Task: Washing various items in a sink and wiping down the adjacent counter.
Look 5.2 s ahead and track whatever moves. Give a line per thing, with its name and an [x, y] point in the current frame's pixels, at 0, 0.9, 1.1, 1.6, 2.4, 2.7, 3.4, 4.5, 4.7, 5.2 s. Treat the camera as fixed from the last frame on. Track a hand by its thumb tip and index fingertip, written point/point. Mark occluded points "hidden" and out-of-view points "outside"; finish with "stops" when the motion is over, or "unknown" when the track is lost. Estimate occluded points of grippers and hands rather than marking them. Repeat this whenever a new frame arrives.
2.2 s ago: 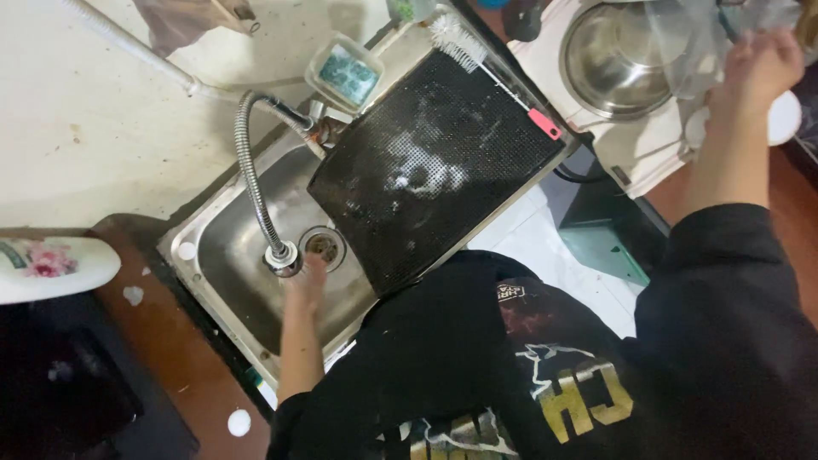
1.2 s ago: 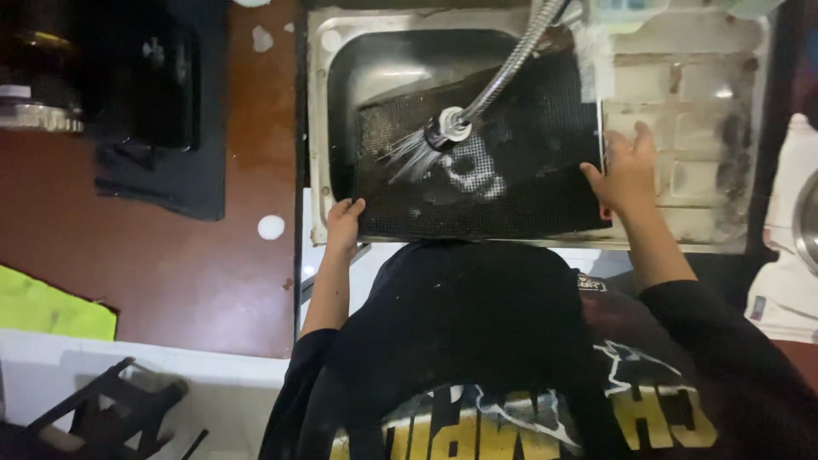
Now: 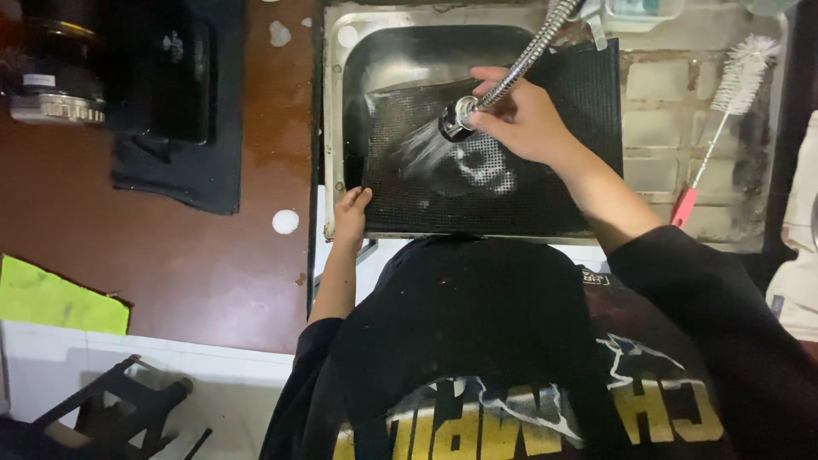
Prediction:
black rubber mat: [492, 160] [495, 151] [495, 155] [496, 151] [495, 154] [496, 153] [497, 146] [504, 156] [509, 162] [535, 150]
white bottle brush with pink handle: [718, 130] [718, 130] [718, 130] [718, 130] [718, 130] [718, 130] [718, 130] [718, 130] [718, 130] [786, 131]
flexible chrome faucet sprayer: [463, 115] [546, 167] [556, 165] [607, 120] [531, 125] [538, 122] [510, 160] [477, 116] [481, 122] [488, 144]
left hand: [368, 193]/[370, 189] [367, 193]/[370, 190] [368, 192]/[368, 189] [368, 191]/[368, 187] [372, 189]/[373, 185] [372, 189]/[373, 186] [376, 191]/[373, 188] [379, 191]/[375, 189] [382, 190]/[378, 193] [507, 202]/[503, 180]
right hand: [479, 121]/[478, 73] [550, 164]/[552, 159] [561, 161]/[565, 156] [607, 124]/[610, 101] [536, 135]/[541, 114] [542, 125]/[550, 111] [518, 163]/[521, 147] [493, 128]/[488, 98] [511, 145]/[507, 105] [731, 208]/[750, 210]

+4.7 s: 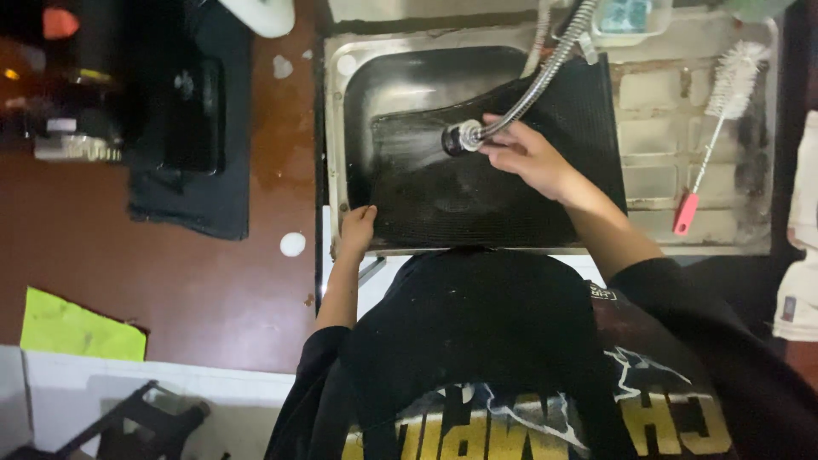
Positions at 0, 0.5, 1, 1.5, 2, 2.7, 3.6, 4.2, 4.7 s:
black rubber mat: [498, 172] [530, 160] [571, 158] [626, 154] [586, 160] stops
white bottle brush with pink handle: [713, 138] [761, 131] outside [734, 127] [672, 122] stops
flexible chrome faucet sprayer: [465, 137] [378, 162] stops
lime green cloth: [80, 328] [80, 328] [80, 328] [80, 328] [80, 328] [80, 328] [242, 289] [247, 236] [242, 142]
left hand: [375, 206]/[372, 208] [496, 212]/[492, 191] [615, 234]/[648, 198] [689, 218]/[724, 192] [482, 238]/[491, 218] [311, 339]/[303, 327] [322, 255]/[283, 238] [330, 189]/[273, 159] [303, 125]/[270, 72]
right hand: [492, 157]/[487, 120] [714, 208]/[733, 208] [802, 214]/[778, 213] [753, 215]/[774, 195] [561, 191]/[558, 181] [420, 190]/[421, 184] [473, 205]/[471, 204] [501, 206]/[498, 201] [588, 202]/[587, 196]

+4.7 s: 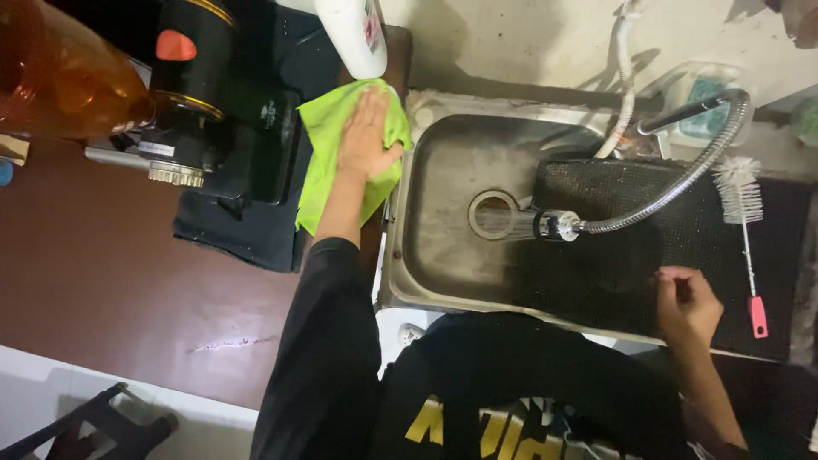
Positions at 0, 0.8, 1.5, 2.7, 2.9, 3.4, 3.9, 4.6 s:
lime green cloth: [348, 151] [303, 326] [317, 294] [375, 103] [372, 105] [334, 248] [253, 328] [225, 312]
white spray bottle with red top: [354, 32] [354, 32] [354, 32] outside outside [385, 35] [359, 79] [321, 141]
left hand: [396, 146]/[382, 91] [357, 315]/[333, 275] [389, 250]/[353, 216] [440, 85]/[415, 38] [440, 100]/[440, 61] [407, 258]/[407, 225] [325, 289]/[285, 263] [272, 257]/[233, 259]
right hand: [665, 279]/[664, 273] [624, 200]/[623, 196] [447, 15]/outside outside outside outside unknown

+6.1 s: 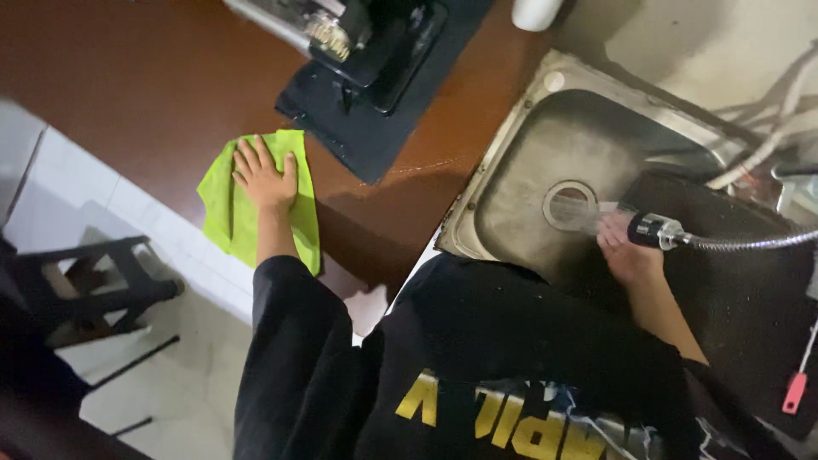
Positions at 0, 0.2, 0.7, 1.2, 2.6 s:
lime green cloth: [259, 202] [263, 186] [331, 186] [421, 186] [343, 236]
left hand: [297, 156]/[260, 135] [316, 143]/[294, 116] [322, 186]/[303, 157] [473, 192]/[440, 166] [389, 396]/[368, 384]
right hand: [635, 223]/[617, 213] [624, 246]/[612, 236] [611, 235]/[610, 222] [652, 230]/[624, 215] outside/[809, 204]

